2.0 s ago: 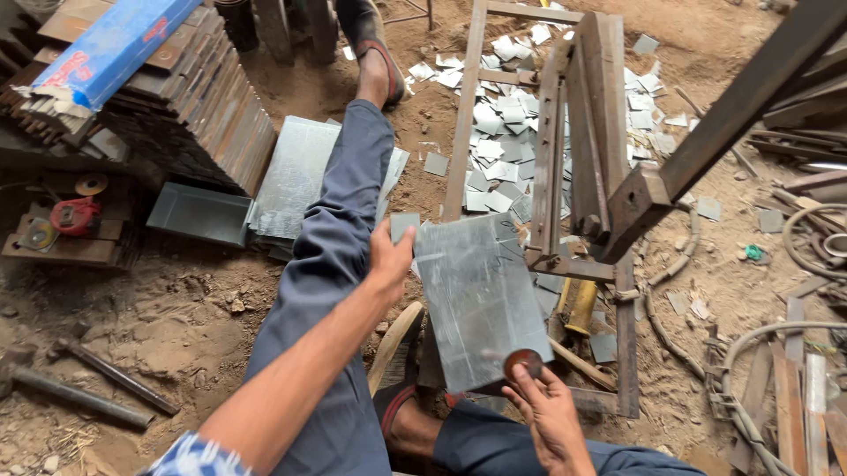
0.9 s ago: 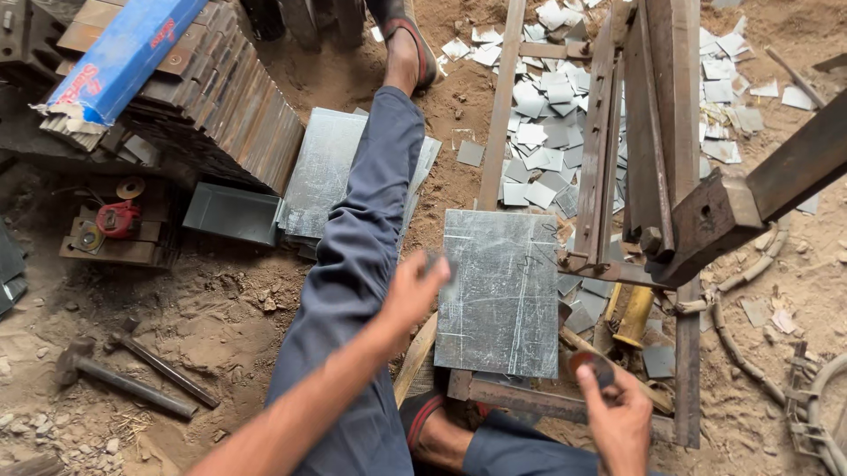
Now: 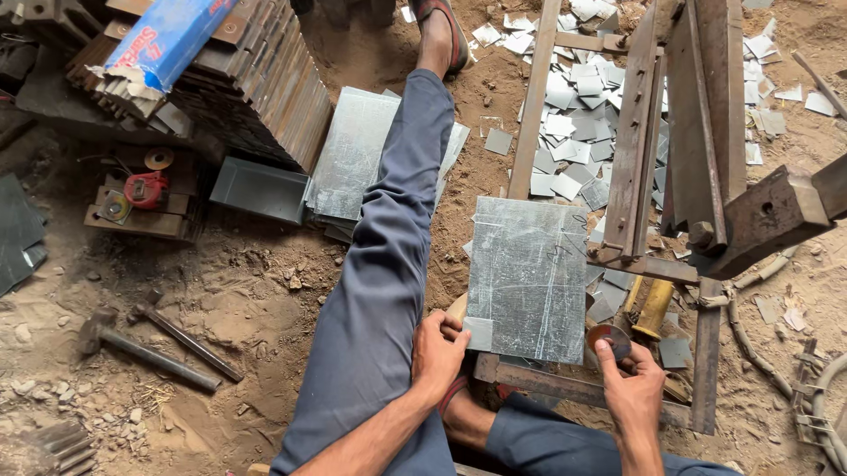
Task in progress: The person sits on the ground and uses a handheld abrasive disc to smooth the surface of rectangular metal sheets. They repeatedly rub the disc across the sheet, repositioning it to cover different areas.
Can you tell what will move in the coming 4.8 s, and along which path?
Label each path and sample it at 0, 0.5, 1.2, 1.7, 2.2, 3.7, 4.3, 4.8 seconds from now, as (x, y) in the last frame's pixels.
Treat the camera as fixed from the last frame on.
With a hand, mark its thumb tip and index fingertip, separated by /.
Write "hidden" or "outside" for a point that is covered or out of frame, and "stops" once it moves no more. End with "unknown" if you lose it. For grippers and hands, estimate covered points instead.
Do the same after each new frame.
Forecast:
round abrasive disc: (609, 344) (609, 343) (614, 339) (616, 339) (583, 343) (609, 335) (613, 334) (615, 333)
left hand: (468, 332)/(457, 330) (465, 323)/(461, 308) (474, 333)/(463, 314) (474, 327)/(465, 318) (475, 329)/(466, 319) (481, 337)/(475, 336) (476, 331)/(476, 338) (470, 332)/(470, 331)
right hand: (600, 344)/(610, 342) (600, 345)/(610, 341) (606, 341)/(613, 335) (608, 340)/(615, 336) (576, 352)/(578, 345) (602, 338)/(609, 330) stops

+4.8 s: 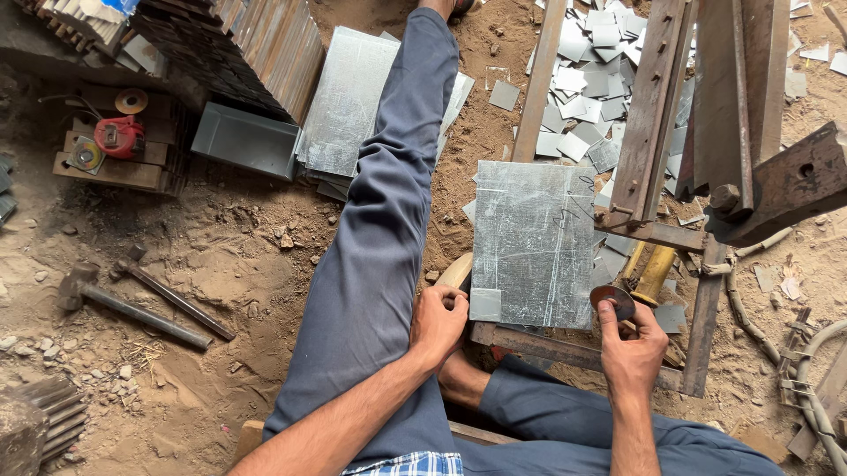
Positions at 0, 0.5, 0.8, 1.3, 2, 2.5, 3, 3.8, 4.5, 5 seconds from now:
round abrasive disc: (611, 303) (610, 303) (598, 306) (596, 307) (599, 303) (598, 302) (526, 305) (504, 303) (489, 318) (486, 318)
left hand: (462, 297)/(463, 296) (483, 301)/(469, 301) (474, 300)/(469, 302) (480, 305)/(471, 298) (476, 300)/(466, 296) (475, 300)/(469, 300) (478, 300)/(473, 298) (481, 298)/(471, 296) (484, 305)/(468, 296) (482, 306)/(467, 298)
right hand: (603, 305)/(607, 300) (605, 303)/(611, 299) (593, 306)/(599, 302) (590, 304)/(597, 303) (593, 303)/(597, 302) (593, 302)/(597, 301) (523, 310)/(530, 309) (497, 303)/(509, 299) (492, 329)/(483, 315) (488, 325)/(484, 313)

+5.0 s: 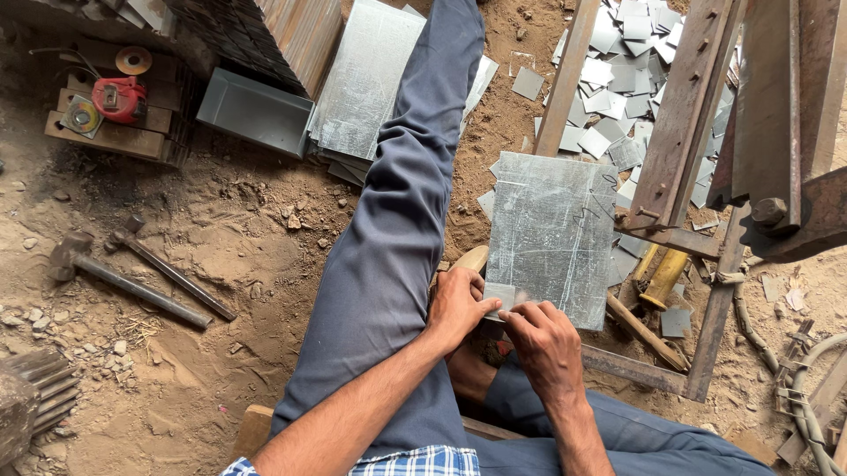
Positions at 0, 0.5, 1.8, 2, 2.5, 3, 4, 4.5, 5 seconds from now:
round abrasive disc: (506, 317) (585, 311) (586, 304) (585, 305) (582, 303) (576, 306) (566, 301) (570, 301) (573, 303)
left hand: (499, 303)/(483, 294) (482, 291)/(488, 271) (488, 297)/(478, 289) (490, 298)/(482, 290) (490, 295)/(482, 289) (479, 287)/(475, 288) (482, 285)/(490, 279) (480, 299)/(465, 271) (488, 297)/(477, 289)
right hand: (506, 324)/(503, 311) (579, 311)/(581, 301) (582, 306)/(583, 295) (579, 305)/(581, 298) (578, 304)/(579, 294) (571, 308)/(573, 298) (562, 305)/(563, 294) stops

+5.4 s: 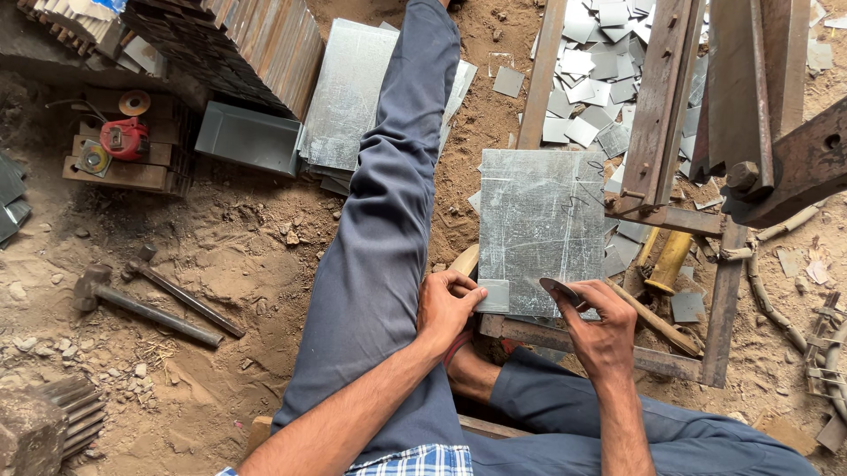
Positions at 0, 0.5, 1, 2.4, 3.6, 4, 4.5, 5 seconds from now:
round abrasive disc: (562, 292) (563, 291) (563, 290) (562, 288) (563, 286) (563, 286) (490, 321) (485, 312)
left hand: (484, 291)/(476, 291) (484, 292)/(477, 291) (484, 301)/(473, 290) (481, 292)/(479, 269) (482, 294)/(476, 286) (481, 290)/(476, 287) (464, 268)/(474, 285) (462, 268)/(472, 285)
right hand: (557, 296)/(559, 285) (557, 295)/(558, 285) (556, 294)/(558, 285) (556, 291)/(558, 283) (560, 290)/(561, 281) (560, 291)/(562, 282) (498, 332)/(492, 317) (493, 319)/(490, 309)

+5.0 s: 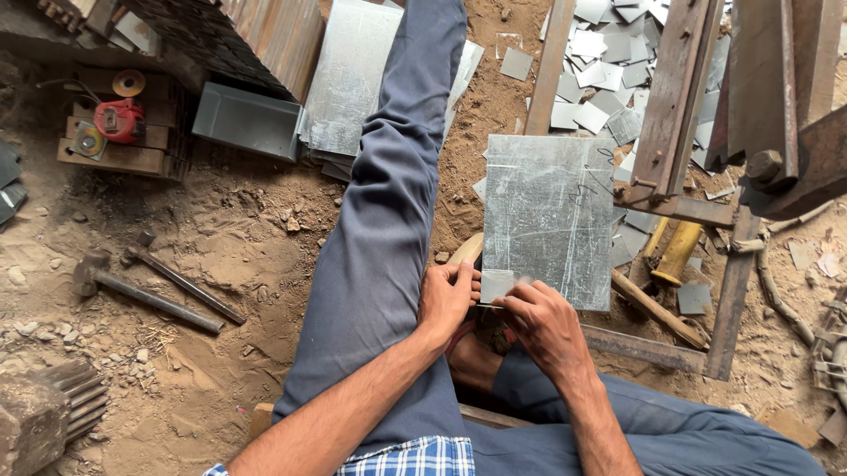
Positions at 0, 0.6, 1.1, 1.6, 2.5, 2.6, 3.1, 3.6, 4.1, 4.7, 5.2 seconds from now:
round abrasive disc: (492, 305) (531, 287) (534, 288) (532, 288) (531, 289) (531, 289) (531, 290) (536, 287) (536, 289) (531, 301) (531, 296)
left hand: (468, 260)/(479, 277) (480, 272)/(477, 281) (485, 284)/(479, 282) (486, 285)/(481, 283) (479, 277)/(479, 281) (479, 277)/(481, 281) (479, 279)/(481, 282) (476, 284)/(481, 281) (498, 278)/(486, 272) (501, 280)/(486, 277) (505, 280)/(488, 274)
right hand: (501, 312)/(498, 303) (519, 291)/(518, 281) (528, 290)/(535, 287) (525, 292)/(531, 287) (526, 291)/(534, 297) (524, 292)/(533, 300) (525, 292)/(533, 299) (531, 292)/(538, 299) (531, 289)/(542, 290) (524, 296)/(533, 307) (524, 286)/(532, 296)

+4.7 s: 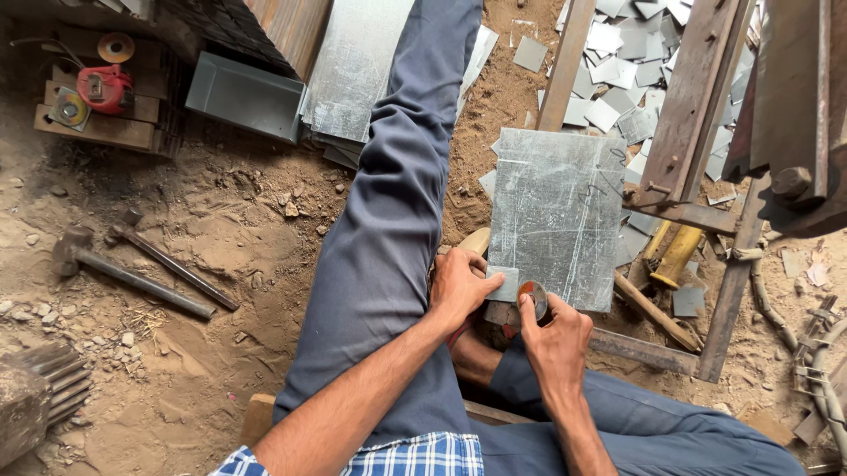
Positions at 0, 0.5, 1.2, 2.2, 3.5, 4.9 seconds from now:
round abrasive disc: (532, 300) (533, 295) (531, 296) (528, 301) (615, 311) (605, 307)
right hand: (525, 295)/(533, 305) (526, 285)/(534, 295) (522, 273)/(531, 288) (523, 274)/(531, 276) (609, 302)/(610, 301) (596, 302)/(598, 301)

